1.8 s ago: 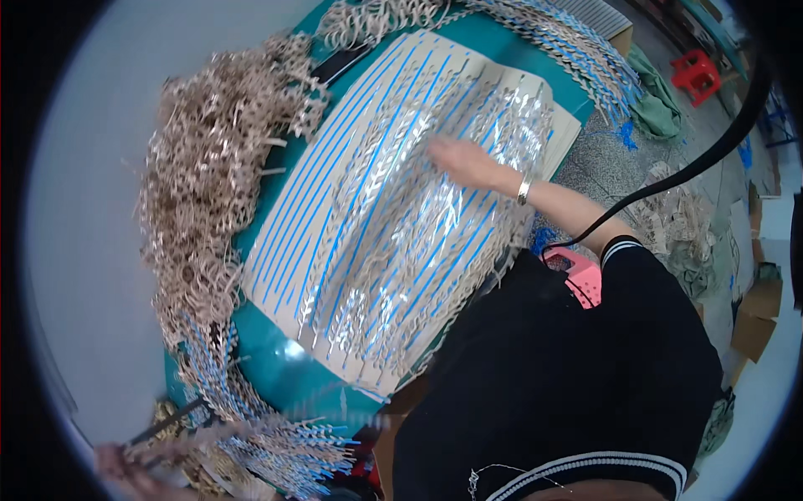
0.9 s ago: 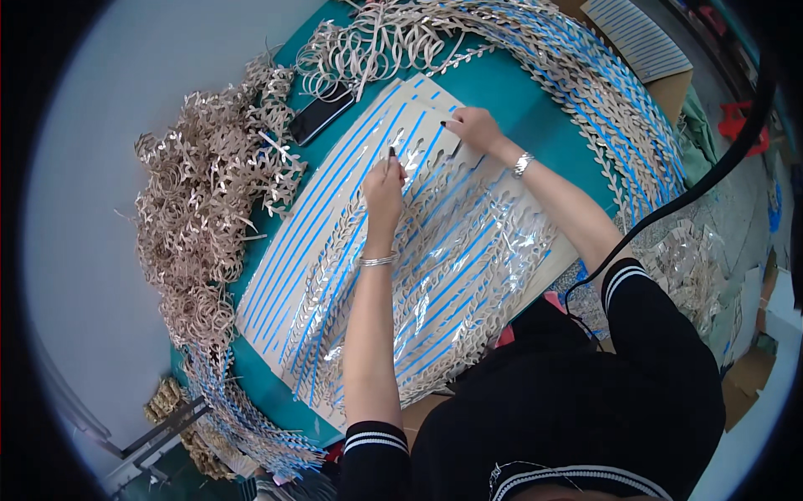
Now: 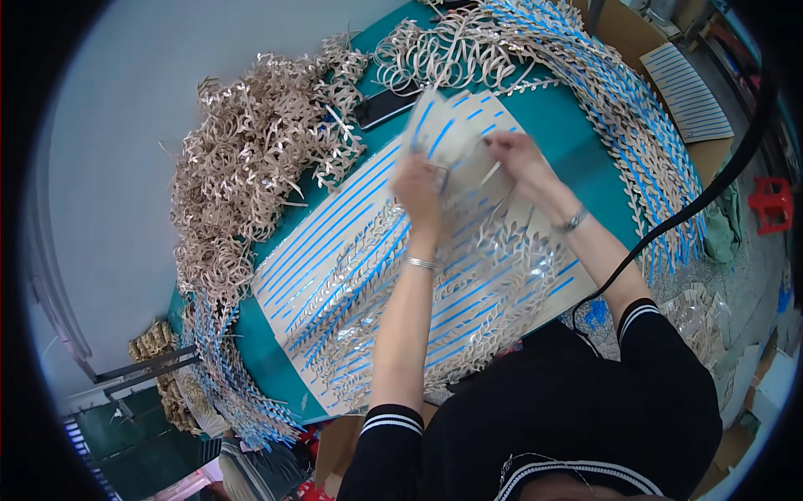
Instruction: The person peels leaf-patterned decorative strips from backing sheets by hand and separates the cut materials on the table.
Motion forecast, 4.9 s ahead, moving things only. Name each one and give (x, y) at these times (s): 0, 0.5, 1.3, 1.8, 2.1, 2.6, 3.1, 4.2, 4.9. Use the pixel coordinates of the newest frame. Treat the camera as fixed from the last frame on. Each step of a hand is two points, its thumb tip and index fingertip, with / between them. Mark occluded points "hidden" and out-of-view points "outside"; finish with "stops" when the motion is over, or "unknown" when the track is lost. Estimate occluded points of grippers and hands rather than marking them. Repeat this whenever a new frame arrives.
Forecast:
bunch of leaf-patterned strips: (358, 276) (352, 277) (357, 272) (337, 297) (303, 311) (281, 324) (300, 331) (289, 350) (283, 372)
cut beige backing sheet with blue stripes and clear film: (445, 263) (429, 277) (426, 273) (421, 287) (427, 282) (407, 300) (405, 303) (399, 314) (409, 315)
left hand: (421, 159)/(421, 166) (345, 194)/(357, 202) (291, 233)/(303, 239) (239, 324)/(242, 331) (197, 339)/(205, 348) (184, 339)/(195, 339) (216, 372)/(223, 381) (195, 376)/(203, 385) (196, 403)/(204, 412)
right hand: (486, 150)/(477, 149) (429, 187)/(421, 154) (474, 140)/(481, 110) (465, 205)/(462, 204) (479, 192)/(473, 190) (357, 281)/(325, 282) (422, 228)/(419, 227) (418, 272)/(415, 263) (384, 282)/(380, 277)

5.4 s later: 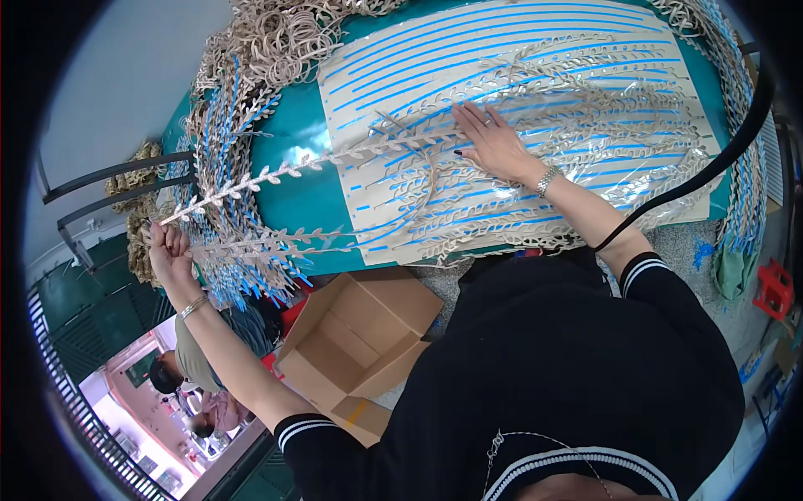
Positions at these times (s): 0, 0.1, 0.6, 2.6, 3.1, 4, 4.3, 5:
bunch of leaf-patterned strips: (276, 182) (273, 178) (167, 231) (187, 272) (223, 232) (446, 83) (561, 93) (545, 99)
cut beige backing sheet with blue stripes and clear film: (533, 157) (531, 156) (524, 152) (525, 152) (530, 148) (552, 134) (565, 129) (541, 137)
right hand: (464, 152)/(458, 112) (464, 151)/(458, 112) (462, 150)/(457, 114) (382, 157)/(378, 148) (387, 112)/(381, 94) (687, 96)/(687, 93) (684, 62)/(681, 62) (668, 72)/(663, 73)

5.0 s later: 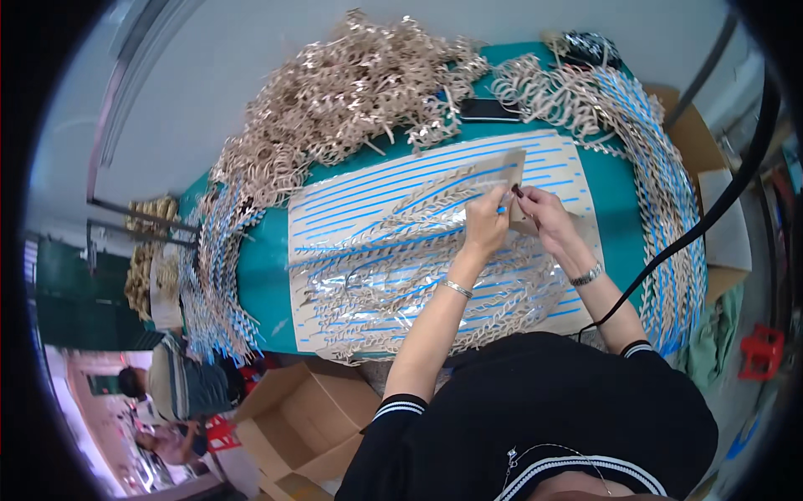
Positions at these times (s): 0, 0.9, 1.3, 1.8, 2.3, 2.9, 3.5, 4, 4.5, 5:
bunch of leaf-patterned strips: (383, 248) (357, 266) (354, 264) (384, 266) (391, 271) (314, 280) (226, 359) (201, 355) (176, 371) (166, 360)
cut beige backing sheet with blue stripes and clear film: (427, 269) (460, 268) (462, 275) (453, 277) (446, 281) (443, 275) (441, 284) (421, 288) stops
left hand: (510, 194)/(508, 188) (364, 218)/(384, 219) (369, 216)/(384, 222) (315, 248)/(323, 253) (318, 246)/(331, 253) (230, 298)/(231, 301) (112, 365)/(112, 369) (77, 362)/(85, 380) (81, 370)/(90, 385) (79, 352)/(87, 369)
right hand: (517, 198)/(513, 201) (545, 157)/(551, 135) (435, 209)/(431, 205) (581, 153)/(579, 152) (479, 208)/(478, 189) (506, 217)/(503, 216) (519, 203)/(518, 204) (361, 237)/(356, 226) (228, 316)/(238, 323) (227, 341)/(249, 340)

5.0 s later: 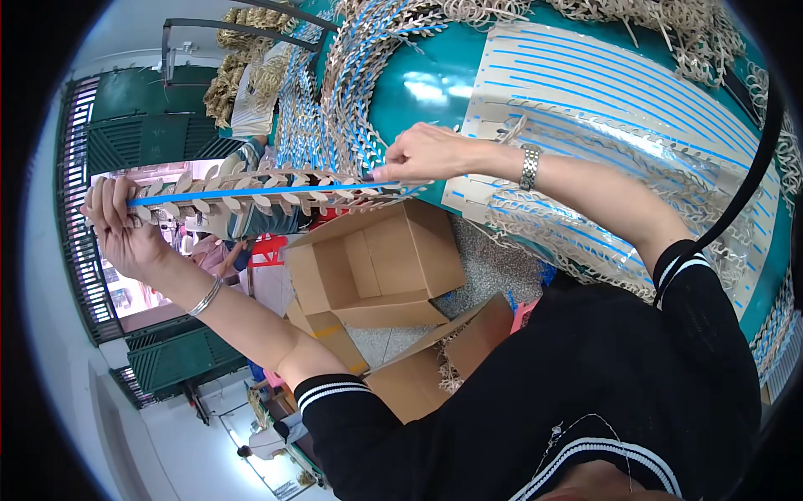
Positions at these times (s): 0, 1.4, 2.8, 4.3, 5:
bunch of leaf-patterned strips: (257, 194) (287, 203) (322, 248) (344, 207) (349, 206)
left hand: (83, 199)/(96, 226) (107, 229)/(115, 247) (159, 334)/(168, 341) (189, 297)/(188, 300) (212, 277)/(211, 272)
right hand: (378, 176)/(407, 179) (578, 142)/(586, 137) (617, 84)/(609, 80) (492, 90)/(490, 99) (498, 102)/(482, 99)

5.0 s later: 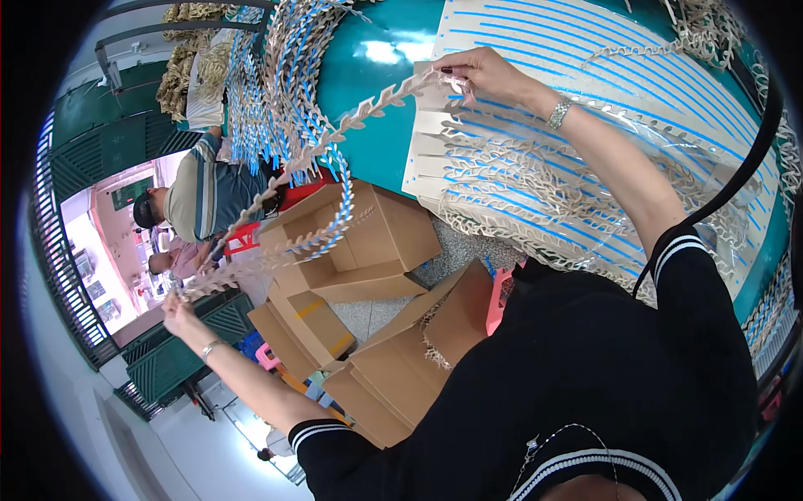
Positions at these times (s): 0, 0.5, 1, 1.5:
bunch of leaf-patterned strips: (295, 213) (289, 212) (300, 221) (274, 287)
cut beige backing sheet with blue stripes and clear film: (577, 182) (579, 181) (587, 184) (558, 200)
left hand: (180, 300)/(178, 295) (154, 308)/(147, 303) (183, 333)/(183, 333) (153, 365)/(152, 365)
right hand: (456, 75)/(436, 73) (437, 74)/(438, 75) (458, 61)/(452, 63) (524, 128)/(537, 117)

